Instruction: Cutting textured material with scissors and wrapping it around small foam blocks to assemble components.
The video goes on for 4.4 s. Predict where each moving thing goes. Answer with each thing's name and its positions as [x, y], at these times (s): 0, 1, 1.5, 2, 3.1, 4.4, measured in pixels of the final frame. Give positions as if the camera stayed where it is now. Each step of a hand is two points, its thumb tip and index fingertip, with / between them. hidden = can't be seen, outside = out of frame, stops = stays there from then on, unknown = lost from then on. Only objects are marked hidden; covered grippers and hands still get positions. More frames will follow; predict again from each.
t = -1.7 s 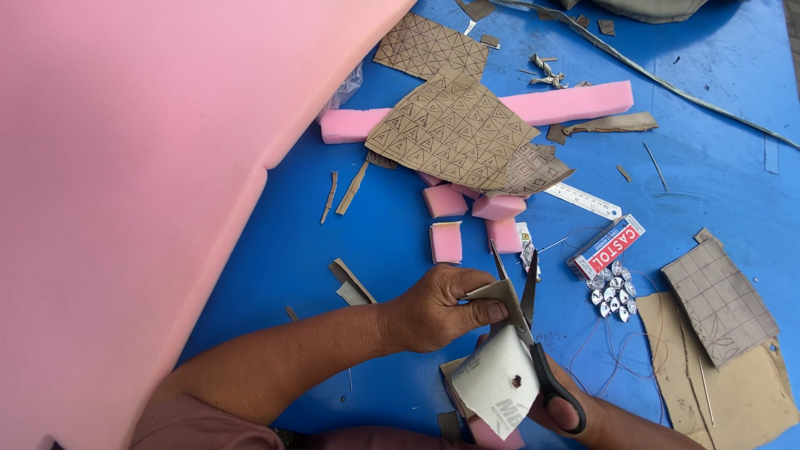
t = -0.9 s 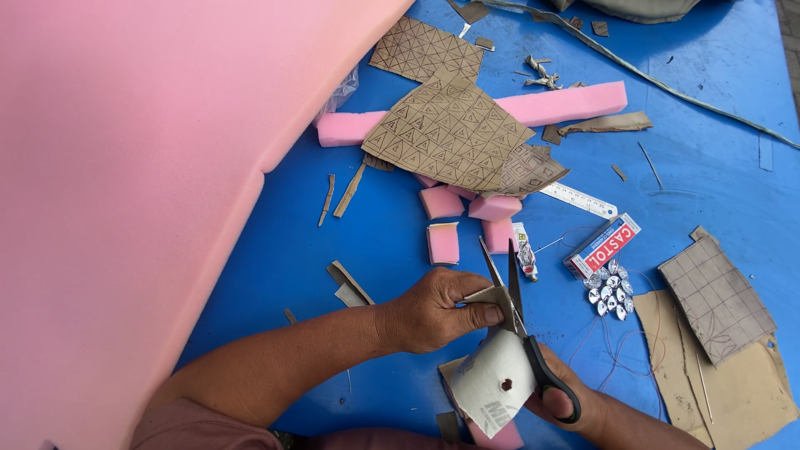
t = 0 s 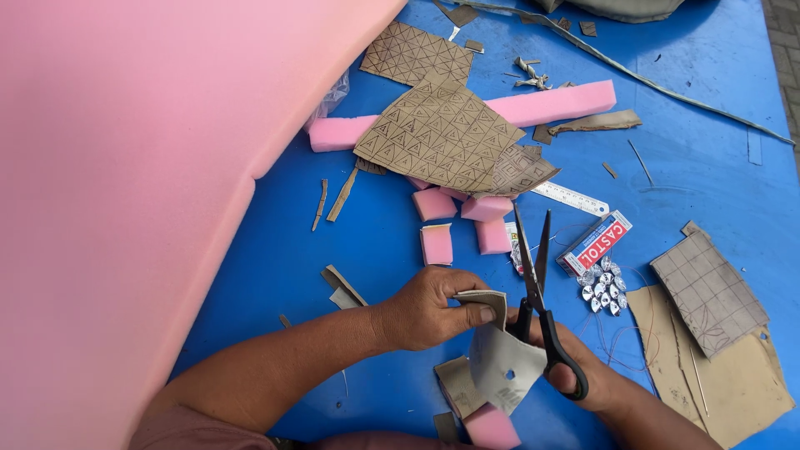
scissors with black and green handles: [540, 310] [577, 225] stops
white-backed leatherette sheet with a hole: [505, 365] [479, 334] [528, 377] [474, 387] stops
small square leatherette patch: [485, 305] [494, 305] [568, 258] [524, 288] [487, 299] [482, 300]
crumpled glue tube: [516, 249] [516, 249] [516, 249] [516, 249] [519, 287] [509, 302]
left hand: [493, 312]/[498, 307] [495, 299]/[494, 306] [514, 372]/[542, 374] [500, 306]/[503, 305] [475, 337]/[472, 313] [469, 354]/[461, 316]
right hand: [565, 372]/[494, 358] [552, 269]/[556, 257] [565, 262]/[580, 256] [533, 283]/[535, 277] [503, 297]/[502, 286] [491, 296]/[494, 295]

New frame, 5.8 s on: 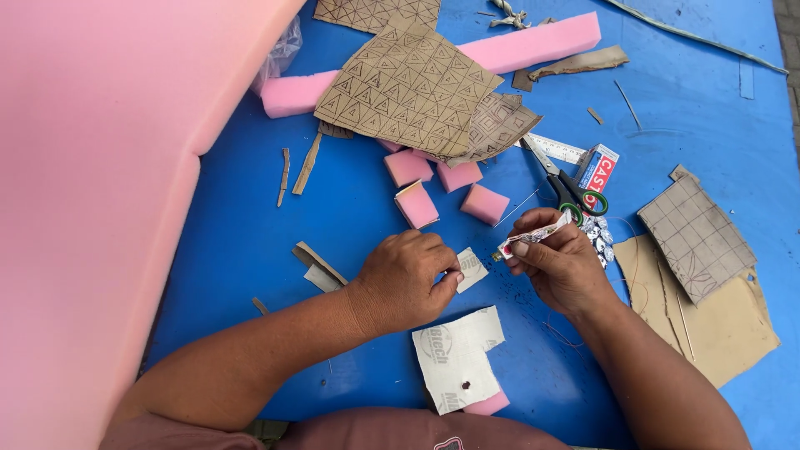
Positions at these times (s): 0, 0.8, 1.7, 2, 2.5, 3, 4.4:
white-backed leatherette sheet with a hole: [456, 359] [565, 251] [545, 231] stops
crumpled glue tube: [534, 235] [661, 227] [525, 259] [541, 261] [527, 247] [541, 249] [485, 274]
left hand: [457, 273]/[451, 273] [565, 238]/[556, 192] [468, 278]/[473, 246] [469, 275]/[476, 259] [456, 270]/[456, 253] [458, 274]/[459, 257] [483, 281]/[479, 268]
right hand: [515, 248]/[518, 227] [628, 236]/[646, 212] [503, 270]/[509, 251] [509, 276]/[525, 265] [504, 256]/[519, 248] [532, 262]/[540, 249] [493, 281]/[491, 258]

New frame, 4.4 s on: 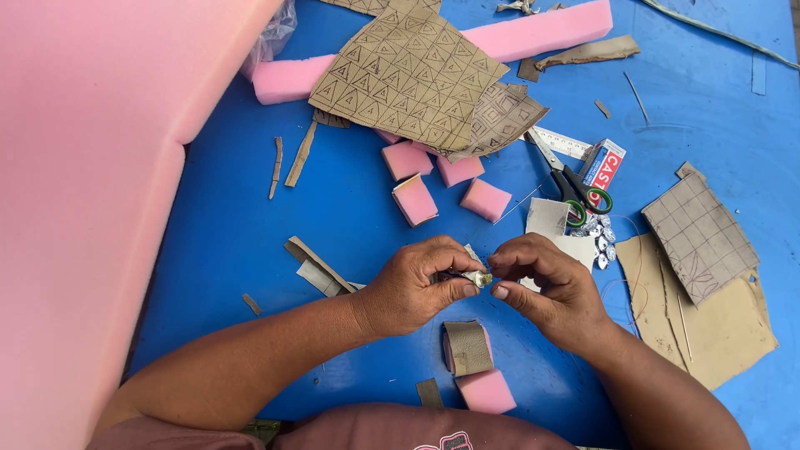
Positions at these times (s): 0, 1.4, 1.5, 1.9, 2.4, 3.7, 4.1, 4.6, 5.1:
small square leatherette patch: [471, 256] hidden hidden hidden [461, 266] stops
crumpled glue tube: [485, 278] [505, 267] [501, 264] [496, 256] [482, 260] [477, 265] [475, 266] [476, 257] [475, 272]
left hand: [483, 285]/[479, 271] [478, 266]/[471, 261] [476, 265]/[468, 260] [474, 261]/[465, 258] [442, 264]/[438, 265] [436, 258]/[434, 262] stops
right hand: [493, 284]/[492, 261] [483, 274]/[487, 268] [478, 273]/[485, 270] [478, 269]/[483, 266] [471, 270]/[471, 268] [474, 276]/[475, 276] [473, 274]/[468, 273] [476, 258]/[471, 253] [479, 276]/[470, 272]

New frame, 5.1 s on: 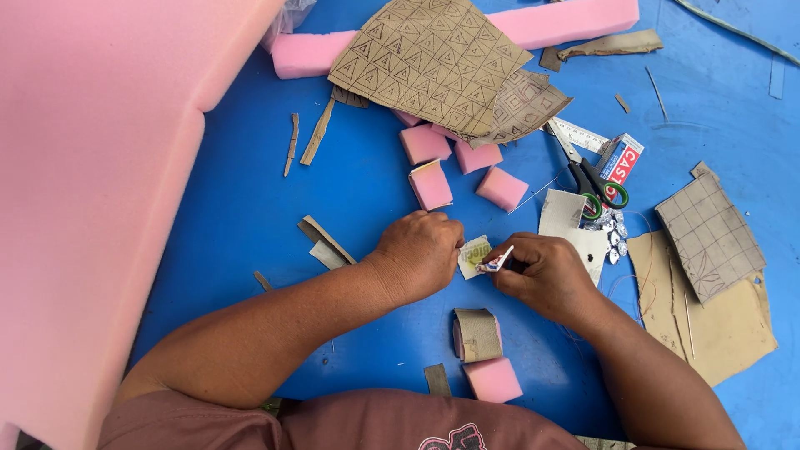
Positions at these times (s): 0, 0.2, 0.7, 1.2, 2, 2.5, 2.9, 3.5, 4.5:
small square leatherette patch: [474, 256] [473, 256] [478, 254] [479, 253] [478, 266] [479, 275] [517, 242] [494, 229] [482, 236]
crumpled glue tube: [495, 260] [489, 257] [531, 221] [512, 217] stops
pink foam block with leatherette wrap: [430, 185] [430, 185] [430, 185] [430, 185] [437, 188] [456, 201] [470, 219] [486, 237] [479, 238]
left hand: [450, 246]/[449, 248] [450, 246]/[450, 248] [454, 250]/[448, 253] [455, 247]/[450, 250] [437, 229]/[434, 151] [452, 227]/[455, 170] [464, 245]/[474, 184] [494, 267]/[488, 205] [476, 240]/[484, 204]
right hand: [496, 265]/[487, 261] [484, 263]/[479, 258] [536, 236]/[533, 247] [503, 260]/[502, 244] [493, 275]/[493, 250] [492, 274]/[498, 260] [533, 259]/[531, 227] [517, 240]/[510, 241] [534, 241]/[529, 215]

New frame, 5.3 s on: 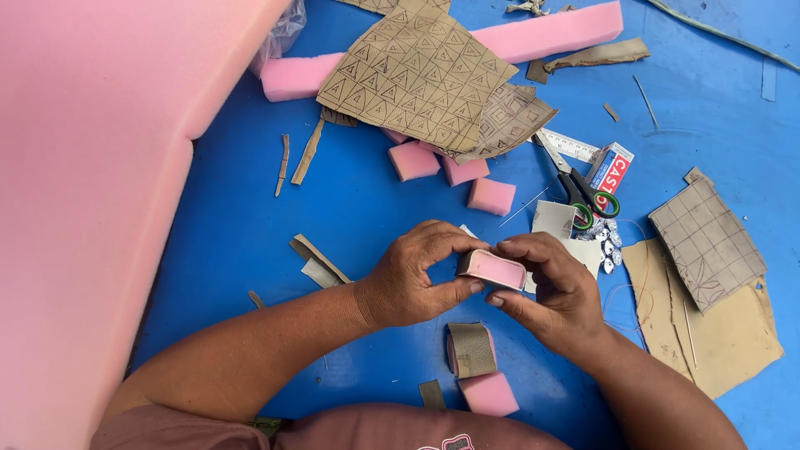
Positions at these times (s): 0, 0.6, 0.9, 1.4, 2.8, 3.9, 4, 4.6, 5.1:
small square leatherette patch: [492, 283] [490, 255] [493, 263] hidden hidden hidden hidden hidden hidden
pink foam block with leatherette wrap: [492, 270] [492, 269] [491, 263] [498, 270] [475, 270] [482, 271] [484, 270] [487, 251] [484, 253]
left hand: [485, 282]/[485, 247] [488, 298]/[486, 230] [485, 282]/[491, 228] [484, 286]/[488, 223] [483, 293]/[482, 252] [482, 285]/[485, 255] [483, 284]/[483, 254] [474, 265]/[481, 232] [474, 270]/[476, 233]
right hand: [492, 294]/[509, 250] [496, 278]/[505, 255] [499, 309]/[509, 231] [500, 289]/[516, 255] [507, 292]/[529, 274] [502, 283]/[508, 259] [495, 293]/[509, 247] [505, 269]/[531, 246] [496, 276]/[509, 246]

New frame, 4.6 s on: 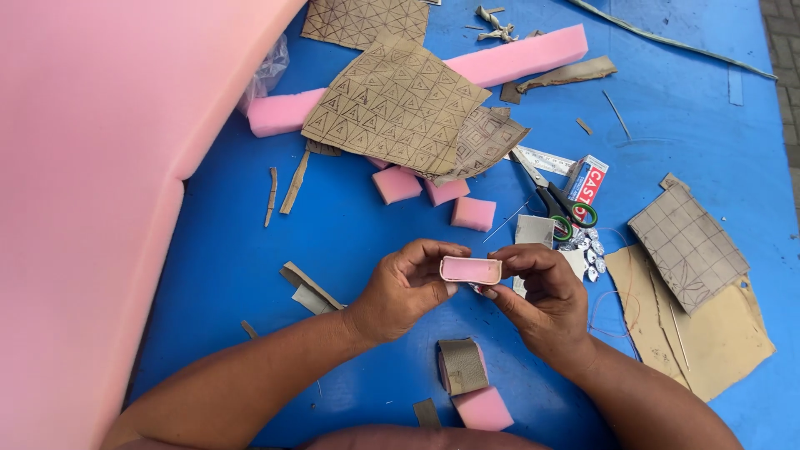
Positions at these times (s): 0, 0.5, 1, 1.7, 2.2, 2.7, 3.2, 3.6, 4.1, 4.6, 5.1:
white-backed leatherette sheet with a hole: [540, 241] [540, 241] [540, 241] [540, 241] [540, 241] [540, 241] [540, 241] [540, 241] [538, 267] [537, 270] [490, 300]
small square leatherette patch: hidden hidden hidden [465, 300] [468, 300] [451, 279] [437, 262] [419, 256] [397, 250] [375, 243] [375, 243]
pink foam block with leatherette wrap: [470, 270] [471, 271] [487, 297] [465, 303] [463, 309] [470, 286] [431, 255] [415, 252] [395, 248] [375, 244] [375, 244]
left hand: [459, 285]/[463, 252] [458, 290]/[458, 254] [465, 312]/[467, 276] [462, 334]/[469, 270] [478, 355]/[458, 250] [460, 300]/[461, 274] [425, 256]/[431, 232] [392, 239]/[400, 214] [424, 253]/[432, 251] [440, 278]/[450, 267] [464, 308]/[465, 304]
right hand: [489, 287]/[511, 263] [480, 294]/[491, 265] [487, 316]/[496, 281] [485, 333]/[501, 291] [471, 327]/[472, 293] [482, 306]/[488, 264] [516, 254]/[510, 231] [484, 258]/[480, 252] [549, 248]/[548, 238] [544, 241]/[548, 240] [596, 243]/[599, 230]

